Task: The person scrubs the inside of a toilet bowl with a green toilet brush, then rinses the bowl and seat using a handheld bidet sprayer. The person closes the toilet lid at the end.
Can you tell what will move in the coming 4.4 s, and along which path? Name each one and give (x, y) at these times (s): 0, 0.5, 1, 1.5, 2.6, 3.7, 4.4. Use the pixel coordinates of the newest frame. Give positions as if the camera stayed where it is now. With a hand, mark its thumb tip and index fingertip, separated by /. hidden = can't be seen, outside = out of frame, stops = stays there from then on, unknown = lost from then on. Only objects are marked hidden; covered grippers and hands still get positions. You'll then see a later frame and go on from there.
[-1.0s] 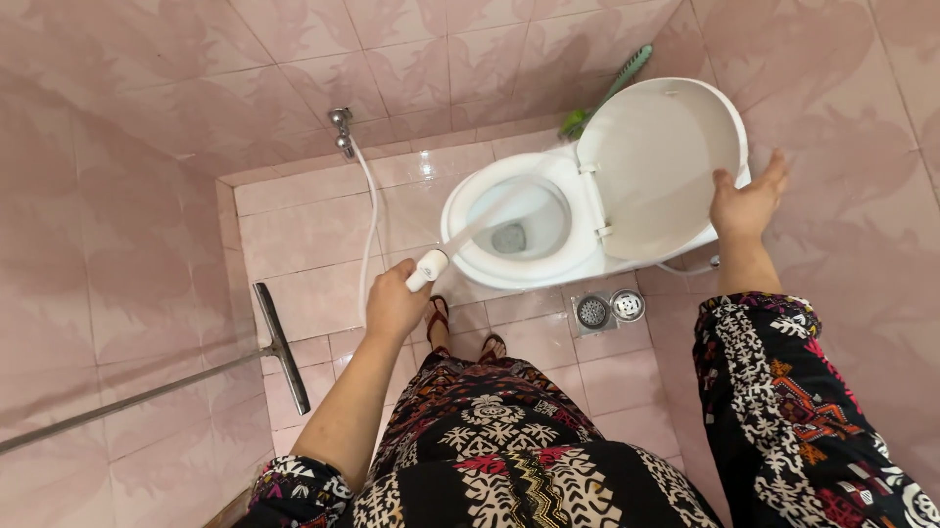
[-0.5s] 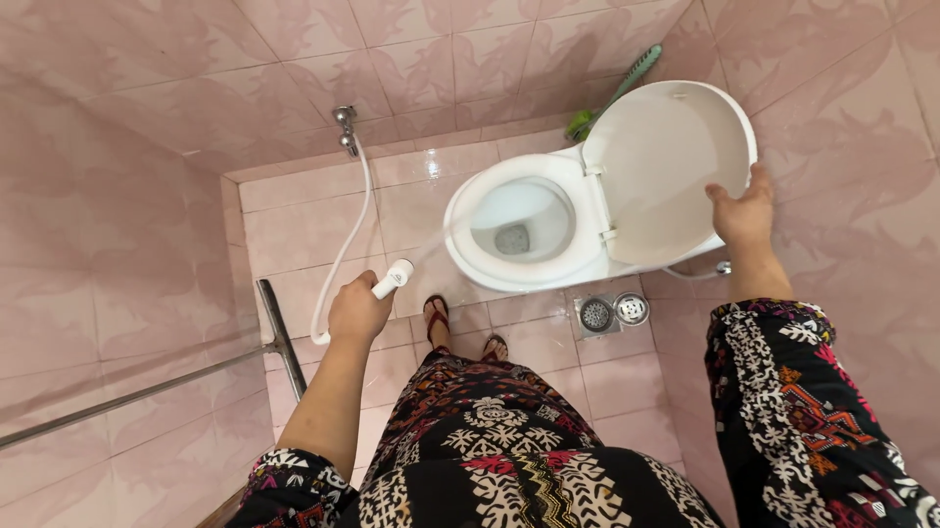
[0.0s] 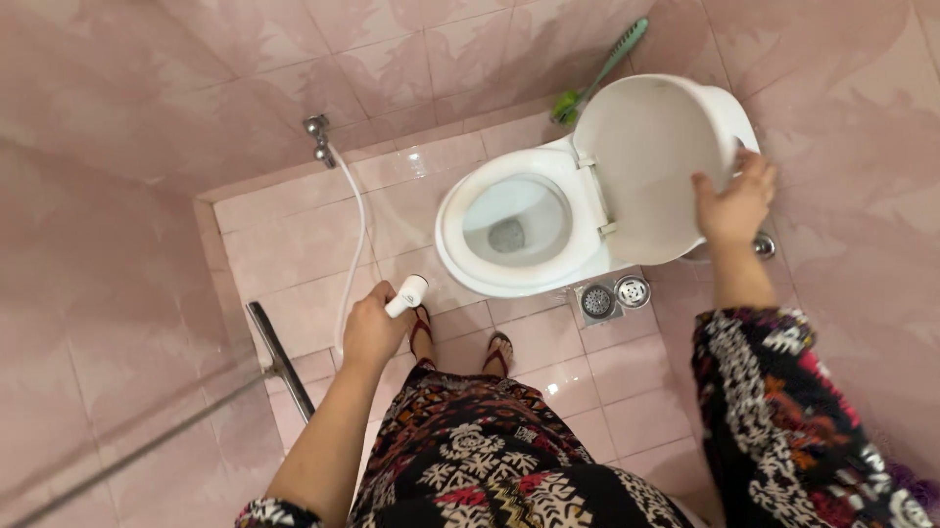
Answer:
white handheld bidet sprayer: (407, 296) (430, 281) (471, 270) (459, 178) (535, 168) (626, 258) (644, 311)
white toilet lid: (655, 169) (585, 137) (695, 246) stops
left hand: (409, 311)/(396, 306) (432, 285)/(417, 285) (459, 277)/(455, 271) (472, 187)/(457, 187) (567, 183)/(550, 166) (559, 203)/(548, 176) (557, 210)/(554, 190)
right hand: (699, 179)/(741, 157) (485, 269)/(495, 210) (529, 256)/(568, 236) (583, 291)/(626, 285) (553, 217)/(571, 189) (597, 250)/(604, 246) (617, 297)/(612, 302)

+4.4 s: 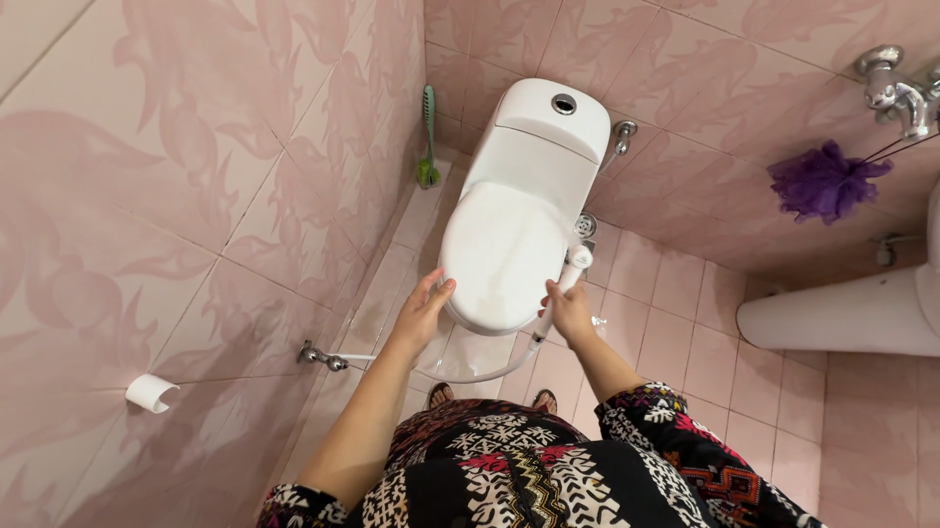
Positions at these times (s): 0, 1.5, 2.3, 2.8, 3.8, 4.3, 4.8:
white handheld bidet sprayer: (573, 271) (585, 265) (618, 280) (587, 302) (552, 323) (432, 312) (320, 361)
left hand: (452, 282)/(442, 269) (436, 290)/(427, 278) (427, 297)/(419, 286) (419, 318)/(411, 303) (369, 333)/(363, 316) (350, 355)/(348, 337) (271, 429)/(290, 412)
right hand: (549, 282)/(552, 286) (564, 274)/(565, 278) (596, 284)/(595, 288) (564, 310)/(561, 318) (535, 335)/(544, 336) (438, 333)/(450, 320) (328, 371)/(325, 361)

